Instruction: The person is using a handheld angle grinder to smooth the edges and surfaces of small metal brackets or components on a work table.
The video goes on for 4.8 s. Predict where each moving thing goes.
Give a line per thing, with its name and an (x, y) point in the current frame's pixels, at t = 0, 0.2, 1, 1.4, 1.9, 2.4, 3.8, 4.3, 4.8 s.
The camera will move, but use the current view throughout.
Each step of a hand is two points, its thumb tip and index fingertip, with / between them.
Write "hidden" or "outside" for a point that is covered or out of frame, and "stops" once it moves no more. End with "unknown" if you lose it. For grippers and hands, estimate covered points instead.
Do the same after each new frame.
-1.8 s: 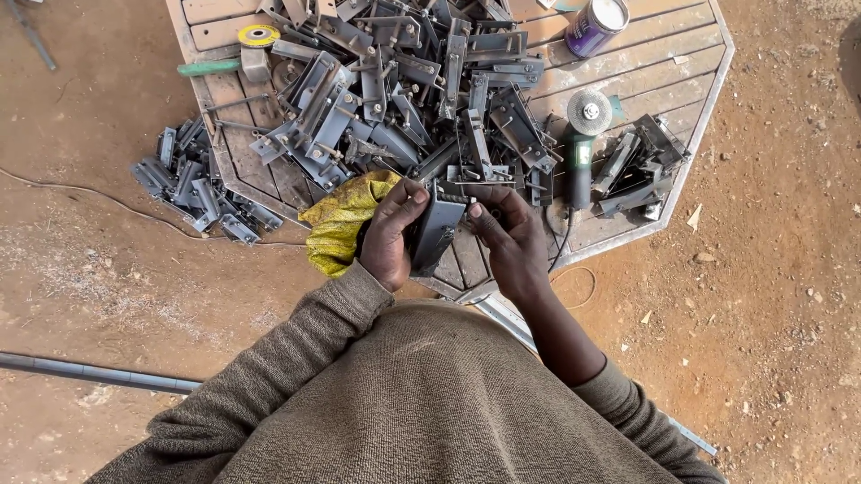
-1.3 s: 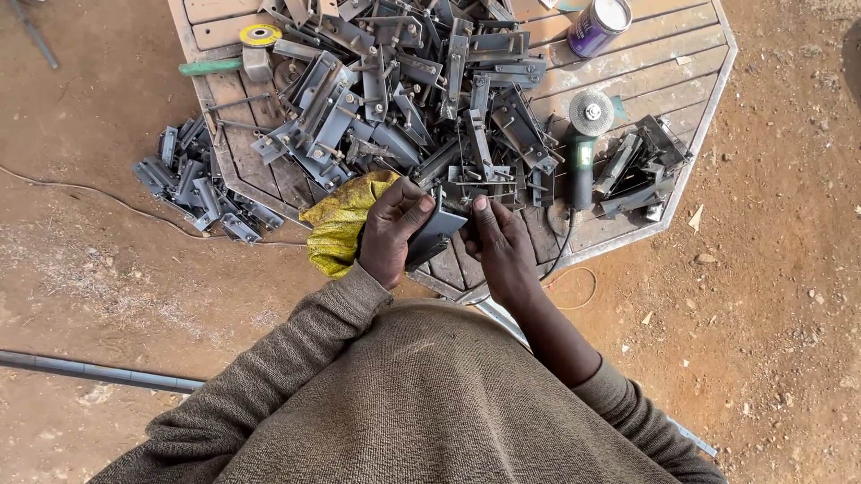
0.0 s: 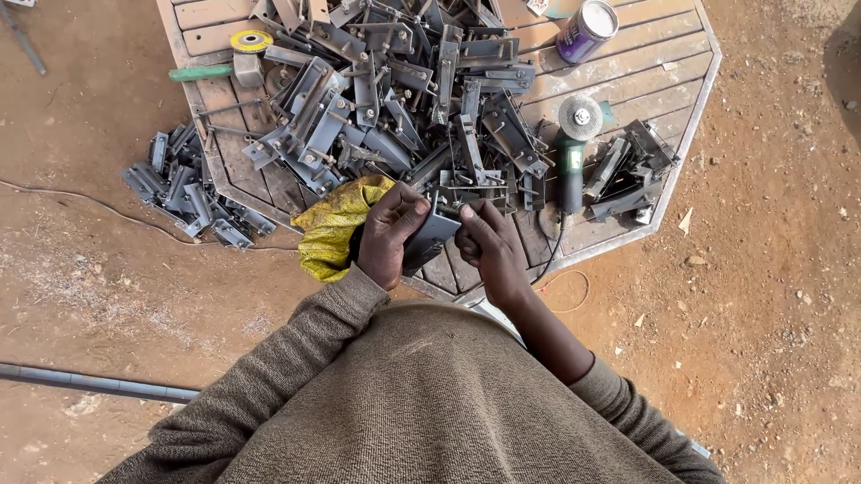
grey steel bracket with bolts: (430, 237) (436, 238) (446, 238) (457, 235) (482, 234) (488, 245) (201, 200) (183, 188) (177, 162)
left hand: (426, 199)/(425, 207) (432, 202)/(430, 209) (440, 203)/(436, 209) (446, 197)/(445, 204) (472, 200)/(471, 206) (477, 209)/(477, 219) (164, 196)/(155, 180) (183, 195)/(168, 184) (172, 173)/(157, 162)
right hand: (464, 205)/(459, 222) (477, 190)/(475, 239) (478, 191)/(492, 240) (491, 190)/(506, 234) (512, 196)/(514, 224) (516, 196)/(521, 236) (185, 170)/(200, 193) (176, 174)/(198, 181) (155, 149)/(182, 158)

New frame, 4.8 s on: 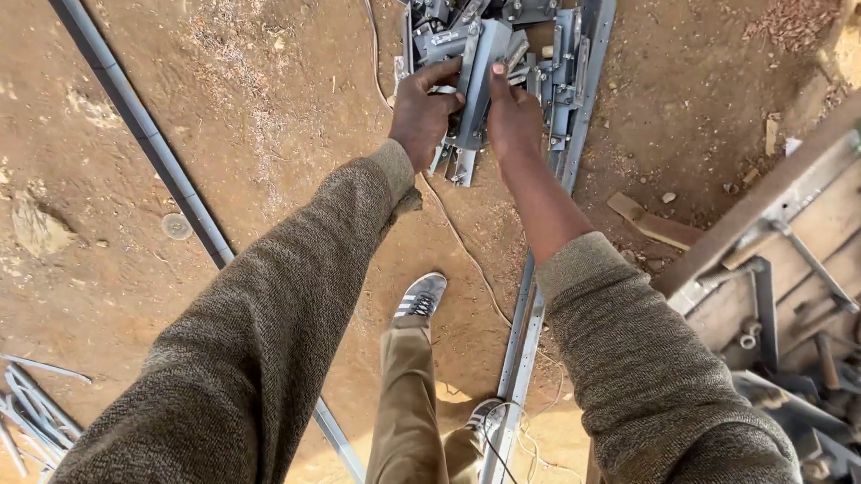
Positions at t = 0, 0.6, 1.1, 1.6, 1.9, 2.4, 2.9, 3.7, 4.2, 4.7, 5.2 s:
grey steel bracket with bolts: (479, 83) (450, 91) (432, 79) (518, 71) stops
left hand: (462, 101)/(462, 57) (446, 112)/(441, 75) (435, 115)/(421, 76) (457, 346)/(464, 318) outside outside (778, 412)/(747, 342) outside unknown
right hand: (498, 65)/(491, 89) (472, 79)/(462, 109) (465, 102)/(454, 131) (515, 228)/(479, 235) outside unknown

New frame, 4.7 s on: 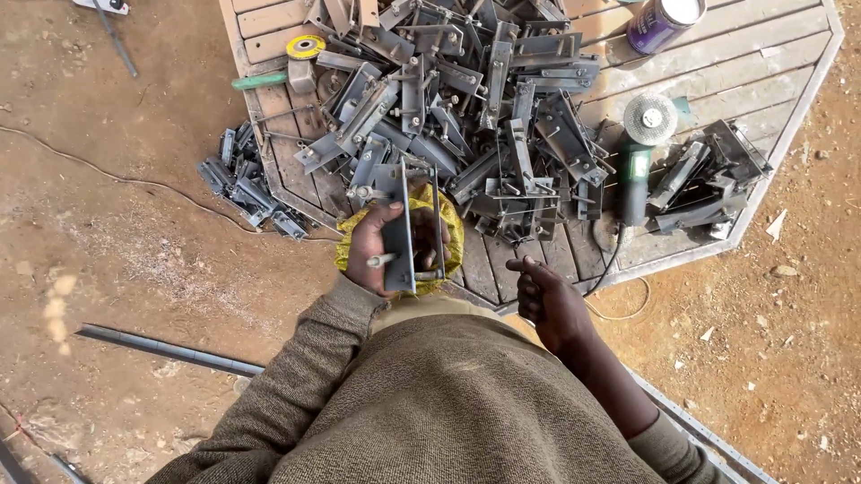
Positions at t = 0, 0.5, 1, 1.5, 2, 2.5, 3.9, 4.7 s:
grey steel bracket with bolts: (401, 229) (382, 235) (393, 236) (530, 260) (511, 261) (520, 260) stops
green angle grinder: (638, 169) (638, 169) (638, 169) (641, 156) (635, 158) (679, 207) (733, 299) (721, 311)
thin mesh cutting disc: (651, 118) (651, 118) (651, 118) (651, 118) (637, 113) (659, 155) (677, 226) (651, 264)
grinder lock nut: (652, 117) (652, 117) (652, 117) (652, 117) (639, 111) (656, 156) hidden (642, 253)
left hand: (402, 206)/(437, 213) (372, 209)/(374, 197) (375, 220)/(388, 197) (522, 293)/(517, 241) (520, 284)/(527, 251) (621, 296)/(618, 250) (634, 236)/(726, 151) (612, 270)/(640, 230)
right hand: (525, 261)/(509, 264) (494, 268)/(475, 271) (433, 235)/(428, 222) (613, 187)/(620, 193) (610, 171)/(635, 168) (632, 214)/(658, 207) (668, 263)/(637, 212) (683, 281)/(641, 252)

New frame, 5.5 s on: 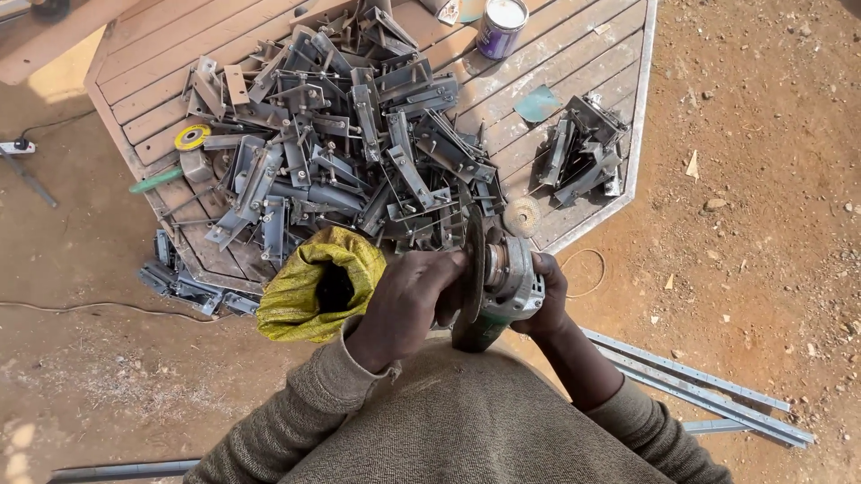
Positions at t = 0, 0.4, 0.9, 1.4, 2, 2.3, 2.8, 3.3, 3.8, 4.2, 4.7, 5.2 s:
green angle grinder: (500, 289) (514, 299) (548, 312) (530, 305) (536, 295) (549, 309) (640, 236) (634, 215) (604, 256) (596, 286) (604, 293) (593, 272)
thin mesh cutting disc: (472, 269) (487, 282) (523, 294) (494, 285) (511, 266) (568, 249) (596, 155) (513, 129) stops
left hand: (460, 225)/(466, 277) (483, 232)/(475, 286) (508, 255)/(520, 291) (493, 256)/(501, 277) (514, 246)/(517, 219) (556, 237)/(542, 246) (565, 154)/(562, 173) (501, 136)/(505, 142) (504, 133)/(497, 137) (517, 247)/(514, 247) (457, 289)/(443, 284) (378, 301)/(363, 296)
right hand: (535, 256)/(496, 253) (530, 271)/(498, 266) (556, 286)/(523, 276) (543, 286)/(518, 279) (545, 259)/(529, 269) (568, 250)/(551, 265) (646, 196)/(621, 215) (631, 150)/(615, 169) (611, 199)/(597, 211) (601, 235)/(585, 247) (581, 261)/(568, 275) (539, 241)/(525, 257)

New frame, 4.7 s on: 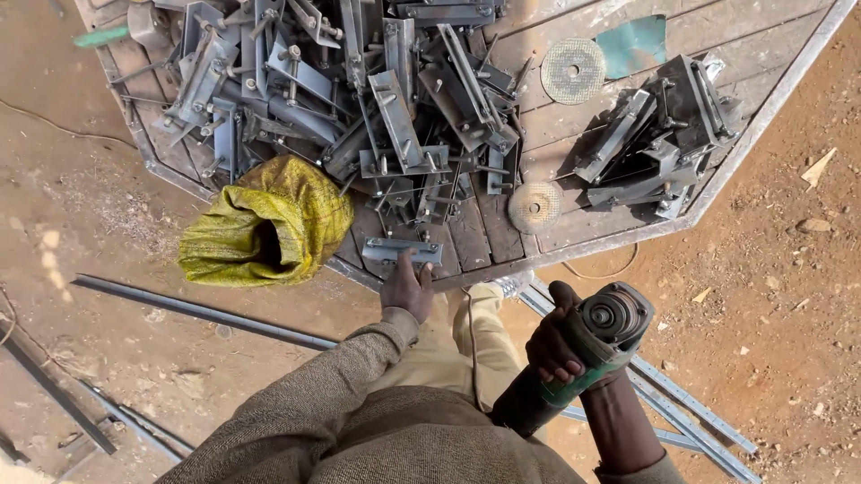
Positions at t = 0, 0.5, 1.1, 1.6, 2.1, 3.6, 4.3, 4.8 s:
green angle grinder: (576, 356) (569, 337) (495, 314) (518, 323) (510, 306) (428, 345) (469, 374) (500, 385)
thick dark grinding disc: hidden hidden hidden hidden hidden (462, 275) (548, 332) (578, 332)
grey steel angle bracket: hidden hidden hidden (252, 31) outside outside stops
left hand: (428, 265)/(415, 252) (316, 269)/(296, 261) (310, 126)/(320, 137) (257, 72)/(287, 79) outside (475, 348)/(471, 206) (539, 394)/(581, 274) (419, 270)/(433, 228)
right hand: (570, 302)/(543, 318) (524, 266)/(496, 283) (506, 284)/(473, 296) (506, 290)/(473, 290) (495, 249)/(465, 244) (490, 290)/(456, 261) (505, 310)/(489, 298) (526, 327)/(520, 320)

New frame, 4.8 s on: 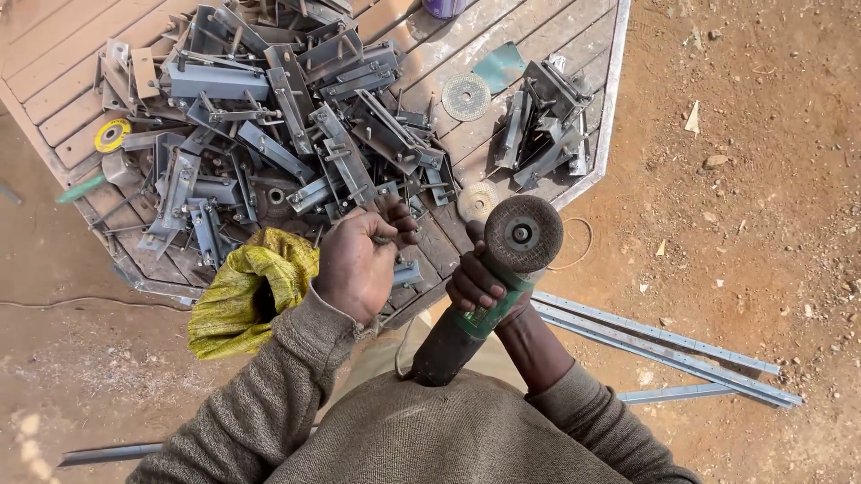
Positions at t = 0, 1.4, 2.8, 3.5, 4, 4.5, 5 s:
green angle grinder: (487, 298) (506, 290) (508, 272) (503, 272) (490, 270) (492, 275) (483, 278)
thick dark grinding disc: (523, 233) (547, 213) (491, 230) (509, 225) (482, 230) (476, 237) (468, 246)
left hand: (395, 236)/(394, 204) (543, 222)/(543, 213) (499, 207)/(485, 191) (518, 267)/(516, 186) (477, 233)/(478, 207) (465, 240)/(453, 202) (453, 238)/(462, 217)
right hand: (489, 249)/(480, 240) (523, 231)/(508, 230) (533, 223)/(499, 227) (524, 215)/(488, 222) (514, 224)/(488, 237) (521, 226)/(479, 243) (509, 231)/(474, 227)

